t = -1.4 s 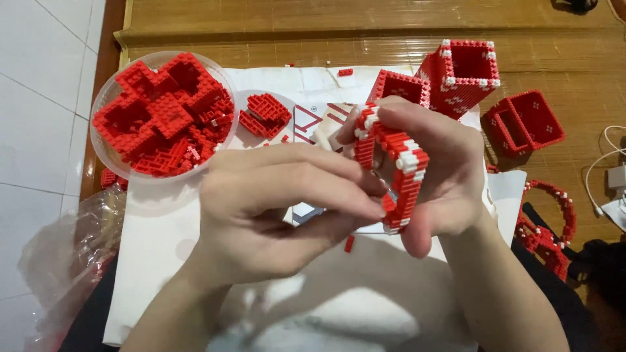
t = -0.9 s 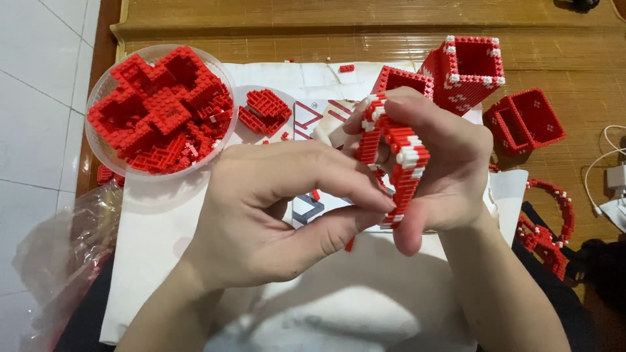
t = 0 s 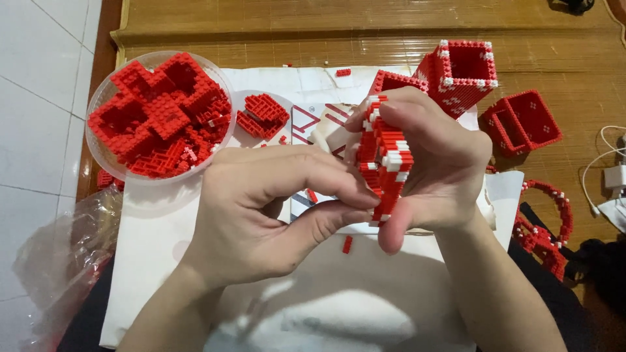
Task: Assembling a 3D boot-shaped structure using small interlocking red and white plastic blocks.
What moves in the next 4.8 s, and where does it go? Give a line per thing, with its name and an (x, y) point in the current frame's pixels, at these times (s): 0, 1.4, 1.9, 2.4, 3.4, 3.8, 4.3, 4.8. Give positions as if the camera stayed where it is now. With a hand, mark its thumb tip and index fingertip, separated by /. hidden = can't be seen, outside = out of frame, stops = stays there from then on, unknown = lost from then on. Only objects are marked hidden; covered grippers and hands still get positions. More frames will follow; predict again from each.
red and white block frame: (384, 161) (385, 166) (386, 164) (382, 163) (421, 164) (416, 163) (413, 162) (400, 157)
left hand: (366, 211)/(365, 197) (368, 214)/(364, 201) (371, 208)/(365, 199) (364, 199)/(380, 204) (367, 205)/(376, 209) (359, 206)/(370, 210) (357, 208)/(367, 212) (360, 206)/(363, 208)
right hand: (395, 249)/(389, 105) (406, 252)/(381, 106) (401, 251)/(386, 106) (403, 247)/(383, 106) (386, 250)/(452, 141) (385, 247)/(447, 127) (385, 243)/(443, 125) (380, 242)/(420, 108)

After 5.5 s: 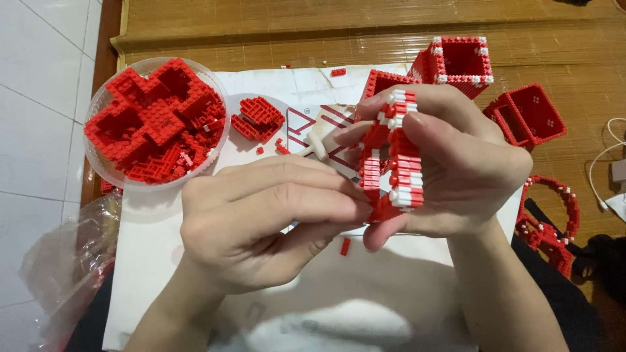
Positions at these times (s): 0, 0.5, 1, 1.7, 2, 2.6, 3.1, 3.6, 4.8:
red and white block frame: (392, 158) (394, 155) (391, 156) (346, 170) (373, 153) (364, 173) (381, 139) (390, 135) (385, 136)
left hand: (354, 215)/(353, 208) (356, 207)/(352, 208) (352, 208)/(351, 205) (342, 213)/(300, 182) (363, 214)/(336, 174) (333, 196)/(352, 173) (264, 147)/(281, 148) (281, 156)/(276, 164) (328, 198)/(325, 192)
right hand: (371, 244)/(413, 113) (373, 239)/(414, 112) (372, 242)/(409, 111) (353, 247)/(347, 130) (376, 242)/(378, 107) (359, 203)/(361, 161) (395, 148)/(407, 128) (365, 155)/(400, 124) (347, 189)/(342, 176)

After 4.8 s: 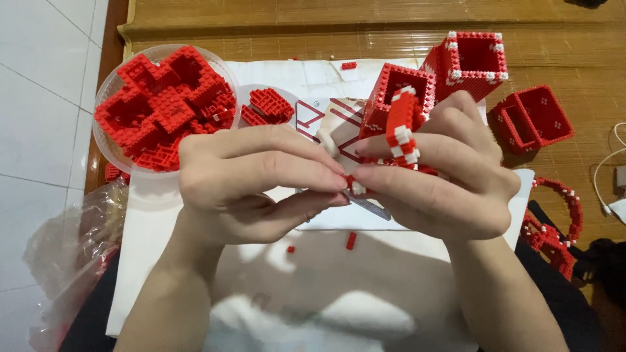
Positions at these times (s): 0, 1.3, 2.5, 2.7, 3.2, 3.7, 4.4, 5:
red and white block frame: (403, 127) (457, 98) (406, 147) (420, 145) (414, 127) (420, 120) (393, 114) (380, 106)
small flat red brick: (349, 66) (349, 66) (367, 101) (398, 135) (404, 167) (412, 169) (337, 159) hidden
left hand: (343, 188)/(341, 182) (281, 167)/(273, 171) (352, 128)/(355, 75) (375, 147)/(378, 124) (387, 173)/(383, 162) (400, 170)/(405, 165) (176, 159)/(214, 148) (197, 142)/(208, 149)
right hand: (362, 180)/(357, 167) (435, 108)/(461, 81) (417, 184)/(403, 135) (418, 156)/(432, 121) (413, 210)/(419, 163) (430, 175)/(423, 158) (339, 162)/(349, 158) (374, 135)/(342, 135)

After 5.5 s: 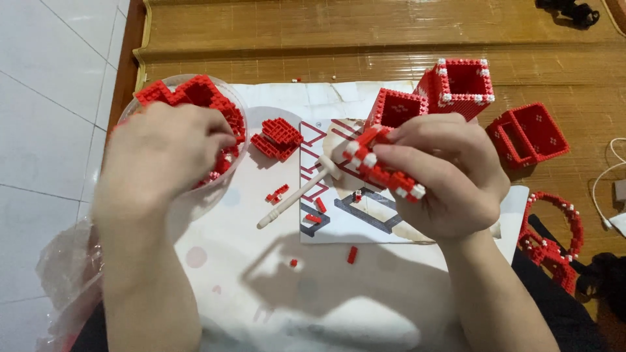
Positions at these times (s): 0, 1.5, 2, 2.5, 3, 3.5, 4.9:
red and white block frame: (383, 164) (380, 241) (380, 243) (388, 247) (400, 245) (404, 247) (405, 229)
small red connector block: hidden (389, 259) (391, 263) (396, 264) (403, 261) (406, 267) hidden
left hand: (220, 137)/(230, 147) (372, 249)/(374, 250) (374, 255)/(374, 256) (391, 268)/(375, 261) (398, 265)/(378, 264) (400, 268)/(387, 262) (392, 233)/(399, 210)
right hand: (390, 167)/(384, 148) (383, 217)/(405, 232) (395, 280)/(403, 238) (402, 228)/(384, 221) (412, 236)/(398, 217) (412, 233)/(400, 221) (425, 237)/(428, 211)

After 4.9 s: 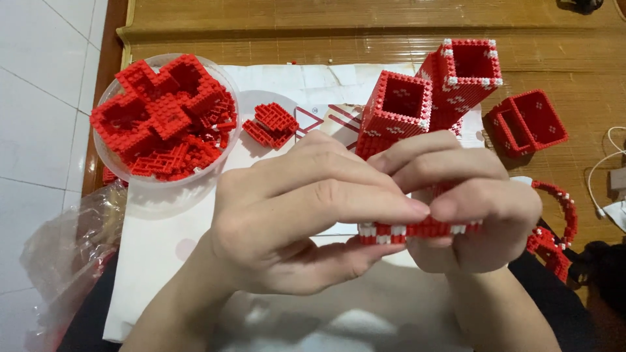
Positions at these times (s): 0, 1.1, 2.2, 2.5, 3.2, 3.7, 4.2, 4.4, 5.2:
red and white block frame: (416, 228) (382, 217) (390, 212) (398, 205) (406, 213) (406, 216) (409, 201) (411, 198) (417, 193)
left hand: (401, 233)/(411, 208) (399, 241)/(389, 238) (407, 258)/(392, 237) (403, 252)/(396, 219) (395, 235)/(400, 205) (399, 238)/(389, 209) (388, 205)/(391, 186) (401, 201)/(392, 184) (386, 191)/(410, 160)
right hand: (438, 237)/(440, 208) (403, 244)/(410, 225) (402, 248)/(412, 220) (397, 252)/(407, 205) (410, 215)/(425, 191) (412, 225)/(423, 192) (405, 198)/(412, 173) (410, 198)/(415, 167) (422, 201)/(425, 168)

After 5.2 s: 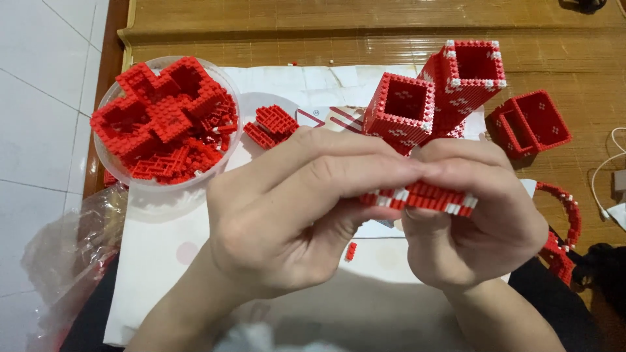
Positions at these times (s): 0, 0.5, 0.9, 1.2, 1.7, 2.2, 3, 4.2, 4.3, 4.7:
red and white block frame: (419, 198) (392, 150) (397, 142) (423, 138) (456, 166) (477, 183) (446, 132) (415, 165) (426, 175) (415, 197)
left hand: (387, 197)/(411, 165) (371, 145)/(377, 132) (363, 191)/(390, 171) (364, 222)/(401, 204) (393, 227)/(376, 159) (419, 237)/(389, 174) (395, 193)/(380, 142) (368, 180)/(369, 169) (394, 224)/(390, 199) (379, 226)/(379, 223)
right hand: (423, 206)/(427, 171) (404, 162)/(398, 130) (439, 210)/(411, 170) (435, 210)/(428, 189) (437, 215)/(443, 205) (448, 252)/(428, 243) (417, 202)/(422, 177) (430, 179)/(446, 145) (440, 192)/(448, 163) (412, 227)/(424, 208)

